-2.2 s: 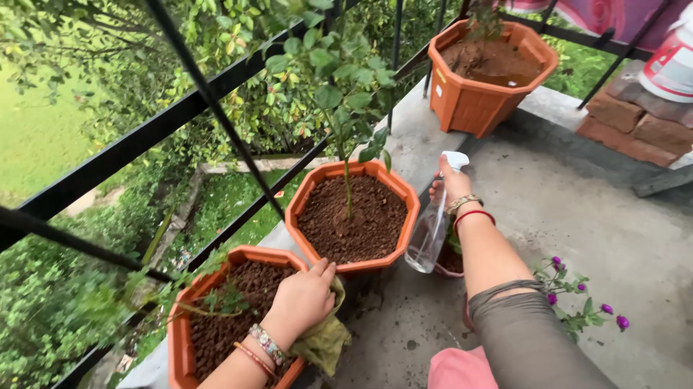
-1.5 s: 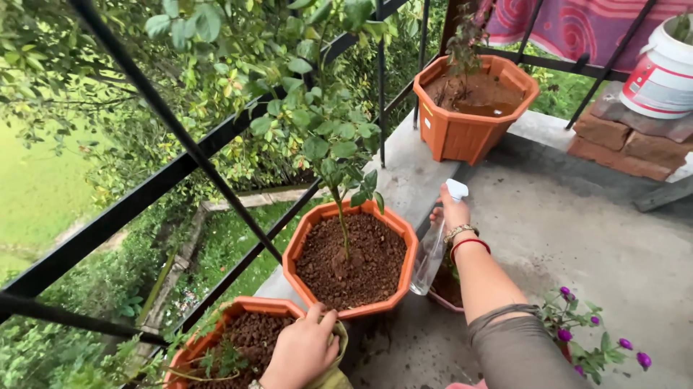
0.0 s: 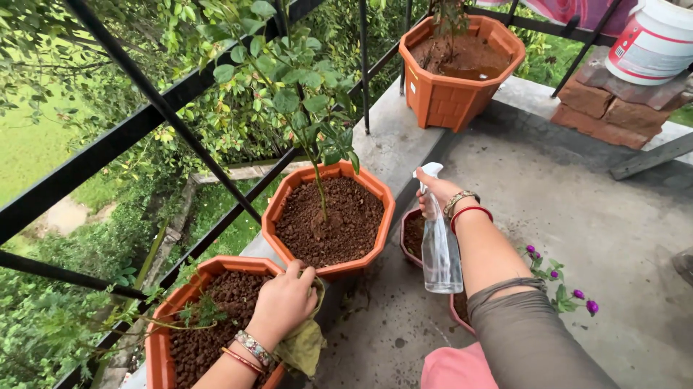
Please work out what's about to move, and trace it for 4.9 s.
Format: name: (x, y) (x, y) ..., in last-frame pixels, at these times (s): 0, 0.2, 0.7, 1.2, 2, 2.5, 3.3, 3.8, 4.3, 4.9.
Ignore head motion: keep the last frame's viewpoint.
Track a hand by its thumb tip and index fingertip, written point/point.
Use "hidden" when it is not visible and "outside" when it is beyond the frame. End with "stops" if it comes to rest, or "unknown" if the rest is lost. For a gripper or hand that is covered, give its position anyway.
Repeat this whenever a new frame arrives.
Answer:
clear spray bottle with white nozzle: (439, 242) (425, 237) (410, 217) (427, 226) (442, 251) (422, 261) (417, 298) stops
olive green cloth: (302, 341) (303, 341) (304, 337) (306, 339) (314, 327) (310, 341) (303, 338) (289, 295) (272, 319) (323, 298)
left hand: (312, 290)/(309, 274) (313, 291)/(309, 275) (313, 291)/(309, 277) (314, 288)/(312, 274) (319, 288)/(318, 262) (305, 332)/(314, 301) (311, 306)/(301, 277) (257, 264)/(233, 235) (271, 289)/(243, 260) (285, 273)/(321, 293)
right hand: (416, 169)/(420, 194) (412, 162)/(410, 187) (433, 148)/(425, 170) (424, 152)/(424, 176) (404, 184)/(413, 202) (403, 258)/(409, 254) (364, 290)/(349, 247) (305, 314)/(289, 295) (286, 320)/(284, 308) (325, 259)/(313, 247)

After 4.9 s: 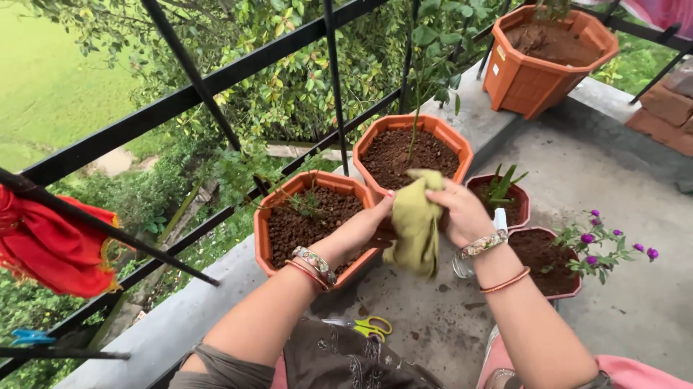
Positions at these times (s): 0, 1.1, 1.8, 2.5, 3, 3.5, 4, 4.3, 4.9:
olive green cloth: (416, 221) (404, 227) (428, 207) (438, 190) (462, 178) (477, 155) (447, 134) (442, 130) (482, 153)
left hand: (390, 194)/(408, 223) (402, 198)/(406, 189) (399, 188)/(399, 189) (420, 203)/(399, 182) (412, 196)/(366, 157) (419, 208)/(379, 160) (422, 210)/(385, 160) stops
right hand: (429, 187)/(417, 178) (440, 206)/(444, 207) (435, 192)/(421, 193) (451, 197)/(447, 183) (446, 190)/(467, 179) (469, 161)/(475, 155) (450, 138)/(454, 135) (444, 136)/(445, 133) (475, 167)/(488, 158)

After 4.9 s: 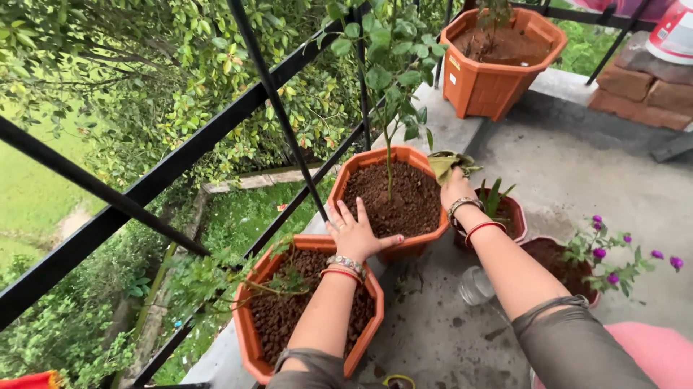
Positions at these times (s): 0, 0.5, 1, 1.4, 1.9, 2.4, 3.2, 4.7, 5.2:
olive green cloth: (449, 165) (462, 183) (419, 224) (387, 227) (387, 231) (374, 244) (365, 215) (327, 191) (341, 228)
left hand: (403, 242)/(354, 197) (401, 241)/(355, 198) (391, 238)/(355, 198) (342, 198)/(337, 184) (351, 199)/(348, 199) (373, 234)/(346, 225) (361, 173)/(353, 156) (394, 348)/(399, 310) (300, 351)/(299, 347)
right hand: (446, 182)/(456, 169) (446, 198)/(452, 190) (394, 237)/(401, 236) (351, 241)/(360, 234) (341, 233)/(348, 237) (379, 182)/(381, 183) (368, 211)/(361, 175) (330, 209)/(315, 210) (342, 241)/(332, 237)

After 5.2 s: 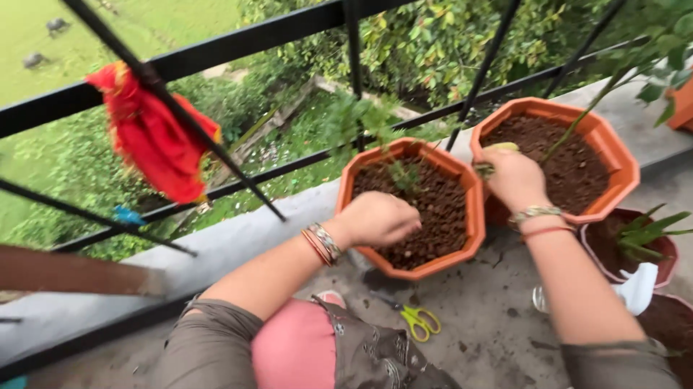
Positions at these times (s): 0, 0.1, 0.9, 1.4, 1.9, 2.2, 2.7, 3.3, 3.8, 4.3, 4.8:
olive green cloth: (495, 157) (500, 164) (484, 217) (452, 266) (444, 271) (438, 265) (402, 288) (394, 306) (386, 314) (380, 315) (383, 309)
orange octagonal pot with small feathery plant: (412, 207) (412, 207) (408, 205) (385, 217) (381, 213) (379, 210) (362, 215) (350, 222) stops
left hand: (414, 228)/(410, 227) (388, 213)/(386, 211) (346, 219)/(337, 210) (315, 204)/(316, 185) (315, 192)/(307, 191) (308, 196)/(305, 190) (300, 184)/(298, 181) (293, 189)/(287, 189) (285, 196)/(283, 192) (286, 194)/(281, 196) (288, 190)/(283, 194)
right hand: (487, 169)/(479, 160) (498, 182)/(485, 172) (476, 189)/(493, 172) (440, 230)/(463, 202) (434, 232)/(451, 203) (435, 228)/(441, 218) (406, 248)/(422, 237) (395, 262)/(408, 258) (388, 270)/(403, 252) (387, 272)/(400, 255) (394, 265)/(407, 265)

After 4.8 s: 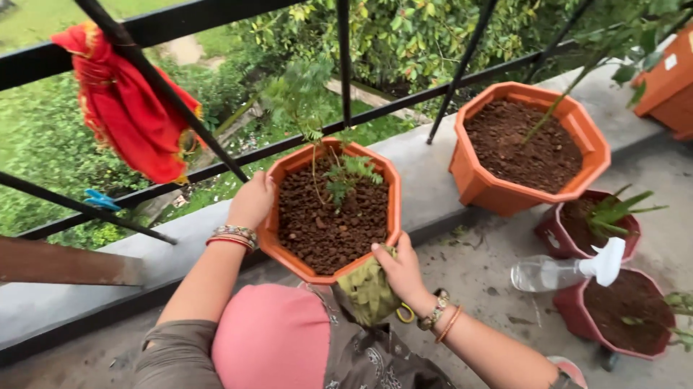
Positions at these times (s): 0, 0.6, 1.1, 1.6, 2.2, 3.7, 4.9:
olive green cloth: (368, 290) (362, 294) (362, 288) (414, 251) (406, 247) (612, 187) (511, 202)
orange octagonal pot with small feathery plant: (330, 211) (332, 208) (331, 203) (341, 206) (321, 219) (309, 205) (309, 205)
orange octagonal pot with tall rose plant: (528, 144) (528, 144) (528, 144) (528, 144) (528, 144) (528, 144) (503, 149)
left hand: (269, 178)/(265, 183) (269, 168)/(267, 176) (262, 167)/(259, 187) (255, 214)/(272, 220) (253, 222)/(256, 221) (555, 163)/(555, 132) (437, 149)/(434, 118)
right hand: (377, 246)/(390, 246) (365, 255)/(379, 251) (363, 251)/(376, 240) (413, 200)/(407, 202) (390, 207)/(393, 196) (620, 162)/(673, 146) (540, 186)/(550, 195)

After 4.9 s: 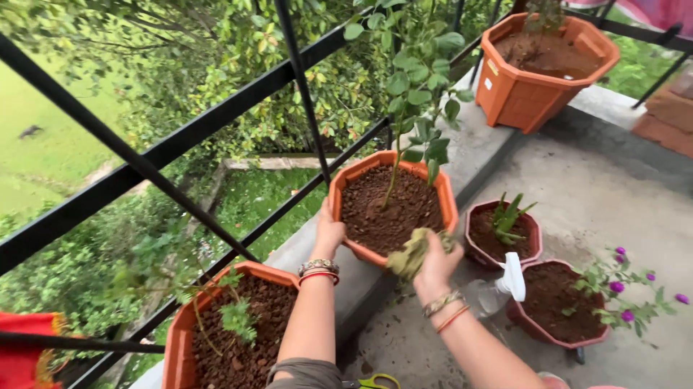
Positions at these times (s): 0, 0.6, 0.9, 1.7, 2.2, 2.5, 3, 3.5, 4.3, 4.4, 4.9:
olive green cloth: (415, 254) (461, 224) (445, 224) (444, 201) (416, 162) (383, 155) (377, 157) (445, 188) (450, 237) (429, 247) (344, 249)
left hand: (339, 225)/(326, 198) (359, 210)/(329, 194) (365, 215)/(336, 192) (379, 210)/(351, 187) (365, 204)/(347, 187) (364, 207)/(348, 187) (363, 207)/(348, 187) (367, 207)/(348, 190) (356, 202)/(324, 192) (356, 199)/(324, 193) (343, 185)/(332, 195)
right hand: (430, 233)/(444, 235) (464, 207)/(497, 203) (427, 233)/(465, 221) (442, 198)/(450, 187) (422, 173)/(416, 165) (392, 156)/(378, 144) (384, 155)/(366, 150) (438, 165)/(432, 167) (431, 257)/(454, 235) (412, 277)/(426, 247) (350, 288)/(340, 265)

